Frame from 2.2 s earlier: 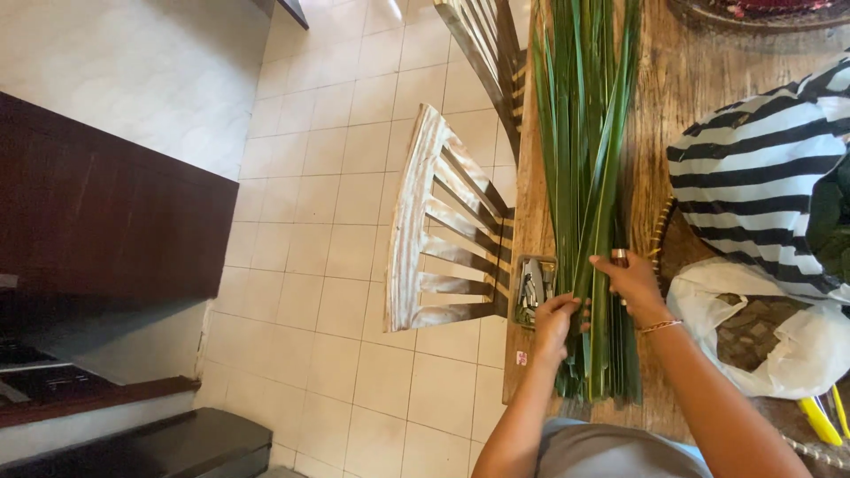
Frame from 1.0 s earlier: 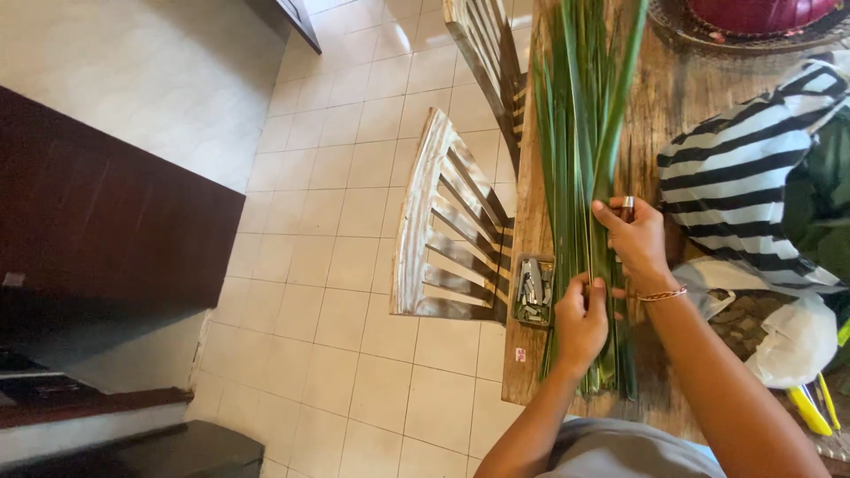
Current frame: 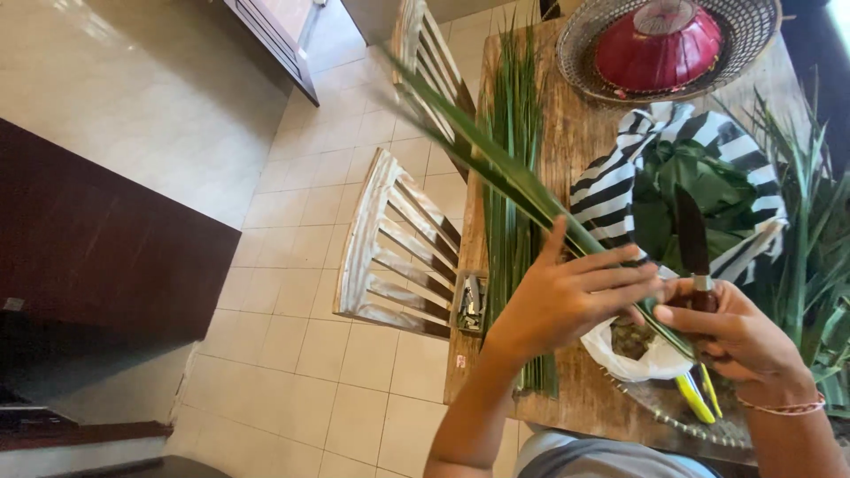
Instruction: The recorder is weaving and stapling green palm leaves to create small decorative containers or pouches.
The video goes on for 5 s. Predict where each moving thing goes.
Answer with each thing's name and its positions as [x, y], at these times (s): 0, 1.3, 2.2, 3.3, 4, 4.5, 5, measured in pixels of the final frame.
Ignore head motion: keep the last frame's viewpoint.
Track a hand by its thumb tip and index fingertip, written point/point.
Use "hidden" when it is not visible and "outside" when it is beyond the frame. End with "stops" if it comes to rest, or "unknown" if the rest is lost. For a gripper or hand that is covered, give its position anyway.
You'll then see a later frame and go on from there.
knife with wooden handle: [697, 259] [839, 322] outside outside outside [777, 307] [580, 299]
long green palm leaf: [538, 202] [812, 361] [705, 410] [717, 426] [717, 412] [618, 233] [530, 207]
left hand: [625, 305]/[658, 283] [848, 320]/[835, 344] outside/[840, 334] outside outside [772, 430]/[766, 431] [560, 330]/[567, 323]
right hand: [663, 309]/[659, 302] outside/[828, 308] outside outside outside [779, 328]/[731, 318] [560, 308]/[568, 311]

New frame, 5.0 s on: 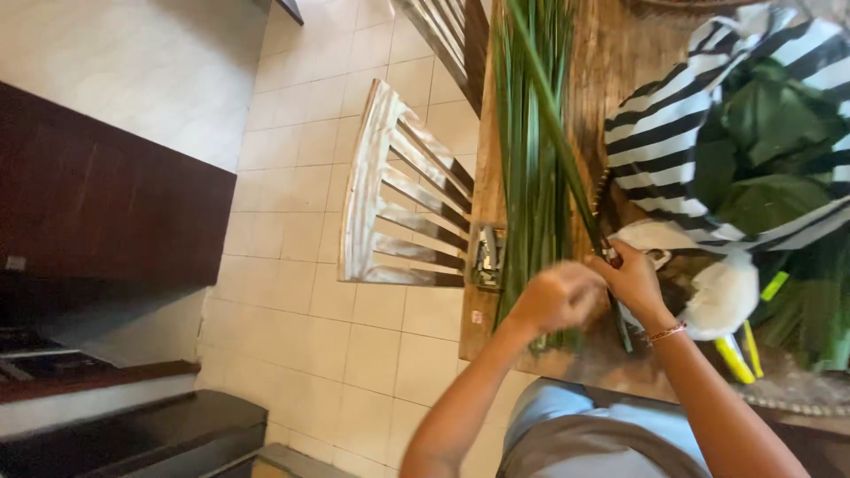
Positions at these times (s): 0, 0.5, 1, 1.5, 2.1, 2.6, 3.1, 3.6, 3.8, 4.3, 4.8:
knife with wooden handle: [610, 250] [660, 254] [571, 273] [592, 264] [581, 279] [589, 271] [590, 263] [588, 249] [588, 239] [694, 213] outside
long green palm leaf: [560, 146] [580, 152] [595, 182] stops
long green palm leaf: hidden hidden hidden hidden [543, 181] [546, 177] [542, 172] [551, 169] [546, 169] [596, 167] [622, 216]
left hand: [591, 291]/[600, 283] [572, 288]/[556, 245] [535, 273]/[525, 240] [542, 267]/[535, 252] [535, 255]/[538, 259] [560, 269]/[546, 263] [540, 257]/[537, 260] [546, 258]/[557, 256] [545, 255]/[559, 250] [593, 293]/[649, 287] [758, 232]/[821, 205]
right hand: [587, 261]/[595, 262] [616, 277]/[645, 260] [547, 277]/[568, 279] [573, 270]/[581, 275] [568, 282]/[569, 281] [571, 275]/[576, 274] [565, 273]/[590, 274] [556, 254]/[569, 254] [555, 243]/[569, 238] [663, 251]/[656, 239] outside

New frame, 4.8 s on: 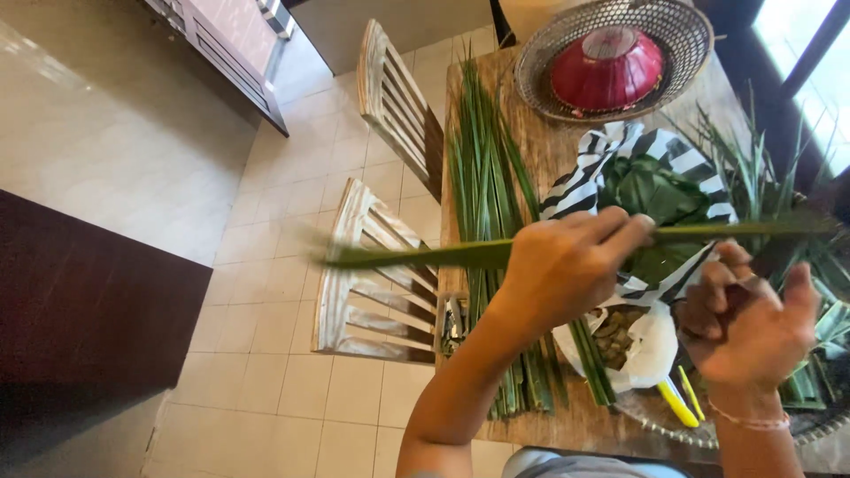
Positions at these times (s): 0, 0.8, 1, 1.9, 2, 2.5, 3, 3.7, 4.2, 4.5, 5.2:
knife with wooden handle: [757, 276] [658, 271] [652, 271] [656, 279] [660, 274] [682, 247] [657, 274] [630, 302] [610, 308] [574, 317] [538, 321]
long green palm leaf: [531, 248] [576, 288] [569, 284] [531, 314] [512, 350] [511, 369] [658, 323] [583, 182] [553, 233] [538, 240] [576, 233]
left hand: [617, 250]/[644, 228] [636, 249]/[631, 269] [627, 248]/[618, 267] [619, 279]/[614, 287] [624, 288]/[607, 276] [654, 278]/[641, 274] [846, 336]/[836, 325] [658, 397]/[654, 399] [537, 327]/[536, 318] [514, 337]/[502, 325] [519, 332]/[517, 335]
right hand: [810, 269]/[730, 269] [666, 290]/[654, 289] [660, 285]/[646, 287] [663, 294]/[642, 261] [648, 306]/[628, 266] [678, 257]/[665, 248] [832, 307]/[821, 300] [619, 322]/[622, 312] [581, 323]/[597, 313] [564, 320]/[580, 309] [520, 330]/[524, 332]

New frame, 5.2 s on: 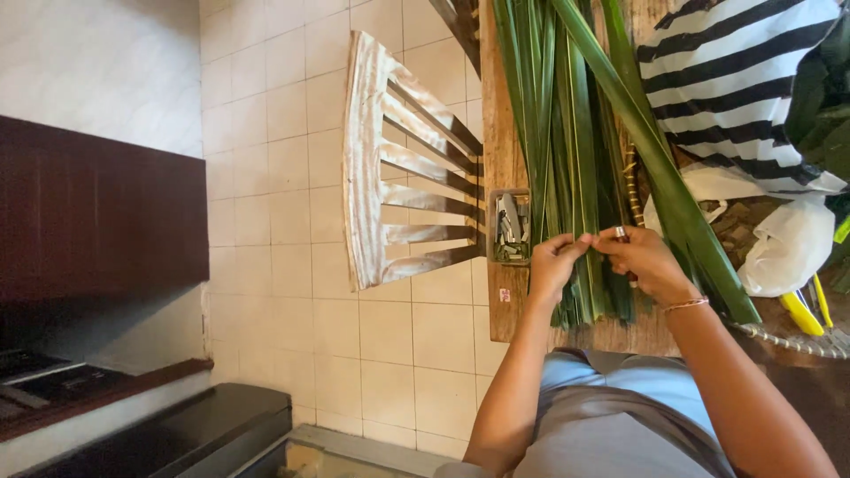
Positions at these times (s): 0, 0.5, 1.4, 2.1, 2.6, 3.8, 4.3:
knife with wooden handle: [619, 230] [607, 230] outside outside outside outside outside
long green palm leaf: [580, 153] [570, 152] [741, 138] outside outside outside [799, 181]
left hand: [587, 240]/[581, 241] [567, 231]/[572, 232] outside outside outside outside outside
right hand: [595, 242]/[597, 243] [579, 238]/[586, 241] outside outside outside outside outside

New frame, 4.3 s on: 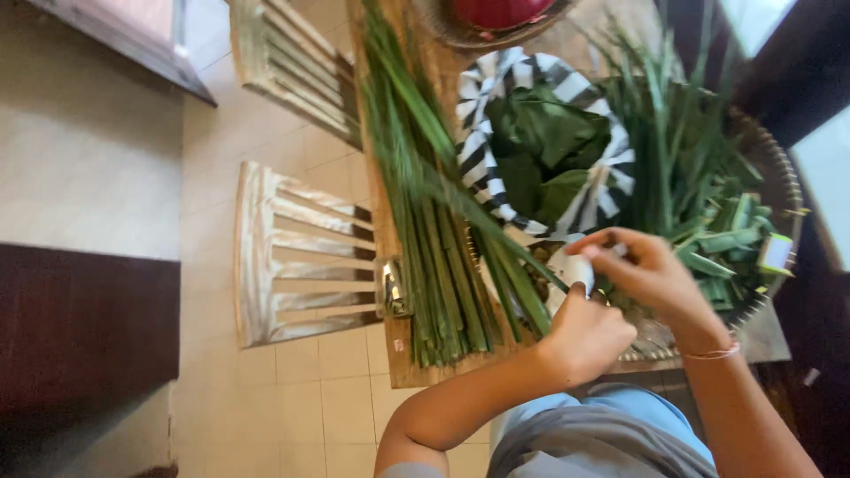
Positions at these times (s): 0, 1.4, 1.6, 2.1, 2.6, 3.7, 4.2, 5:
knife with wooden handle: [616, 250] [469, 273] [472, 280] [472, 269] [453, 257] [684, 260] [656, 252] [711, 231]
long green palm leaf: [485, 223] [469, 209] stops
long green palm leaf: hidden hidden hidden [444, 222] [422, 219] [423, 294] [511, 287] [506, 306]
left hand: [610, 341]/[608, 342] [457, 294]/[449, 293] [441, 289]/[444, 286] [437, 295]/[438, 286] [441, 285]/[447, 285] [574, 242]/[583, 228] [627, 239]/[617, 250] [685, 243]/[677, 236]
right hand: [597, 242]/[579, 246] [451, 281]/[456, 285] [467, 283]/[471, 283] [461, 278]/[467, 280] [430, 273]/[441, 262] [729, 264]/[670, 216] [667, 269]/[648, 223] [742, 251]/[699, 228]

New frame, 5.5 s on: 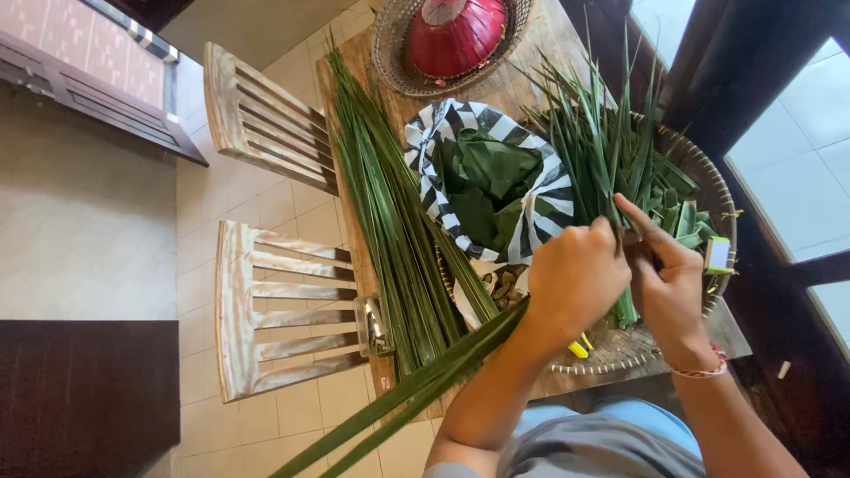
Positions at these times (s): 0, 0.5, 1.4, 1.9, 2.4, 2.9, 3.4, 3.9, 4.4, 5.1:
knife with wooden handle: [630, 236] [627, 225] [651, 236] [474, 280] [485, 290] [483, 275] [488, 290] [482, 279] [486, 274] [447, 311]
long green palm leaf: [471, 348] [477, 338] [407, 334] [417, 226] [441, 239] [443, 241] [437, 250] [442, 239] [446, 232] [446, 247]
left hand: [618, 242]/[599, 248] [612, 227]/[598, 232] [644, 310]/[643, 307] [536, 364]/[542, 363] [472, 323]/[445, 315] [486, 302]/[482, 281] [475, 310]/[468, 296] [470, 281]/[451, 271] [480, 274]/[462, 254] [435, 326]/[431, 316]
right hand: [633, 247]/[626, 204] [624, 233]/[618, 213] [662, 230]/[633, 240] [468, 304]/[473, 292] [475, 299]/[485, 283] [468, 289]/[485, 275] [475, 304]/[493, 281] [472, 289]/[485, 269] [481, 282]/[491, 272] [443, 321]/[454, 320]

